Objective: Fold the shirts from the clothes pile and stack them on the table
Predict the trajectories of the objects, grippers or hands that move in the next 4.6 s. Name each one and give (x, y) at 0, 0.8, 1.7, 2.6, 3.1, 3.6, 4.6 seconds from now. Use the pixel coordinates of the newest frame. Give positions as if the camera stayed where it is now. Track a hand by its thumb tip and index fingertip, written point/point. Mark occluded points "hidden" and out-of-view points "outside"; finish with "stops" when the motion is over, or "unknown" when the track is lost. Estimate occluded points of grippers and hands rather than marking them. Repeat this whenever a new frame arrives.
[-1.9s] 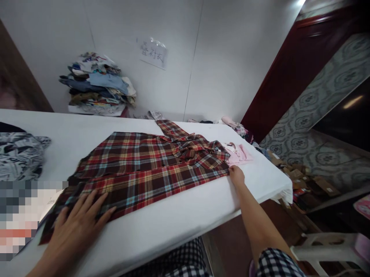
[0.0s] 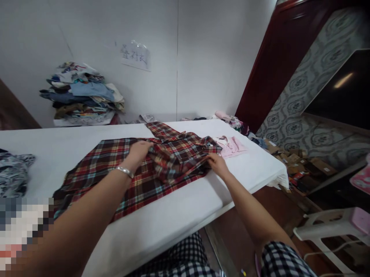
left hand: (155, 143)/(153, 146) (139, 183)/(147, 169) (118, 174)/(110, 183) (108, 189)/(110, 187) unknown
right hand: (209, 160)/(204, 159) (217, 163)/(213, 161) (218, 164)/(215, 160) (221, 163)/(217, 160) (225, 164)/(222, 162) (218, 161)/(214, 156) (182, 166)/(182, 158)

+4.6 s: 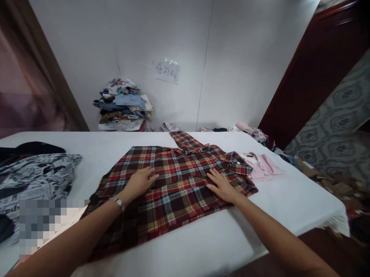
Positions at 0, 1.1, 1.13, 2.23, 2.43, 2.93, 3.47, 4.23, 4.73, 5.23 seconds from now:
red and brown plaid shirt: (172, 185) (172, 181) (172, 181) (168, 193) (167, 195) (170, 195) (169, 185) (169, 185) (170, 187) (175, 189)
left hand: (156, 176)/(154, 173) (155, 153)/(160, 146) (154, 153)/(161, 146) (138, 179)/(138, 181) (138, 192)/(140, 195) (138, 196)/(142, 196) (139, 151)/(137, 145) (148, 199)/(146, 198) (145, 199)/(142, 196) (136, 208)/(138, 199)
right hand: (208, 184)/(207, 174) (198, 145)/(199, 144) (197, 143)/(198, 143) (240, 149)/(240, 143) (239, 165)/(235, 166) (251, 167)/(251, 164) (220, 128)/(220, 126) (219, 187)/(217, 182) (218, 191)/(217, 188) (223, 197)/(219, 198)

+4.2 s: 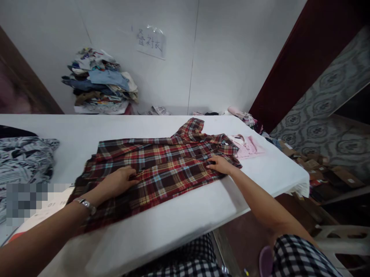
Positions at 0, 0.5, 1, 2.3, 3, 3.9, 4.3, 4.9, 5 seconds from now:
red and brown plaid shirt: (159, 166) (159, 167) (165, 169) (163, 169) (159, 161) (161, 165) (165, 165) (180, 163) (183, 163)
left hand: (139, 179)/(136, 179) (135, 179)/(132, 177) (126, 187)/(128, 179) (120, 184)/(125, 184) (130, 177)/(132, 169) (134, 198)/(143, 188) (142, 185)/(145, 173) (186, 133)/(180, 132) (187, 130)/(179, 130)
right hand: (207, 166)/(206, 162) (206, 170)/(205, 167) (210, 174)/(207, 175) (208, 166)/(207, 167) (222, 155)/(220, 151) (236, 161)/(231, 156) (205, 169)/(205, 160) (208, 171)/(206, 161) (210, 172)/(207, 162)

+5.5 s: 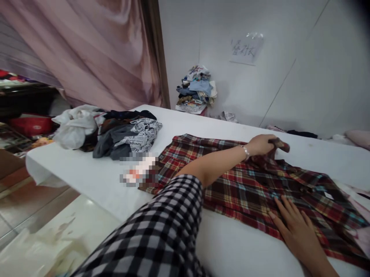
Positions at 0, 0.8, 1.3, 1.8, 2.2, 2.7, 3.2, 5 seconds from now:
red and brown plaid shirt: (237, 181) (217, 176) (211, 173) (209, 173) (210, 165) (209, 177) (208, 180) (211, 177)
right hand: (275, 219)/(269, 204) (270, 179)/(272, 180) (257, 166)/(260, 159) unknown

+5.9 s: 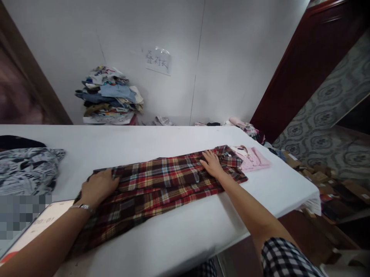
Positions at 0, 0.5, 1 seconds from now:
left hand: (118, 177)/(113, 175) (119, 177)/(106, 173) (104, 174)/(98, 187)
right hand: (200, 162)/(200, 155) (190, 176)/(190, 165) (178, 184)/(179, 172)

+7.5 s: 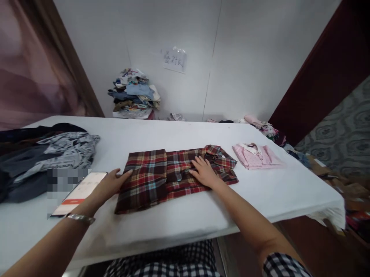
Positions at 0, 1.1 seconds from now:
red and brown plaid shirt: (173, 174) (197, 169)
left hand: (131, 169)/(120, 169) (171, 163)/(167, 162)
right hand: (188, 171)/(188, 161) (201, 165)/(205, 153)

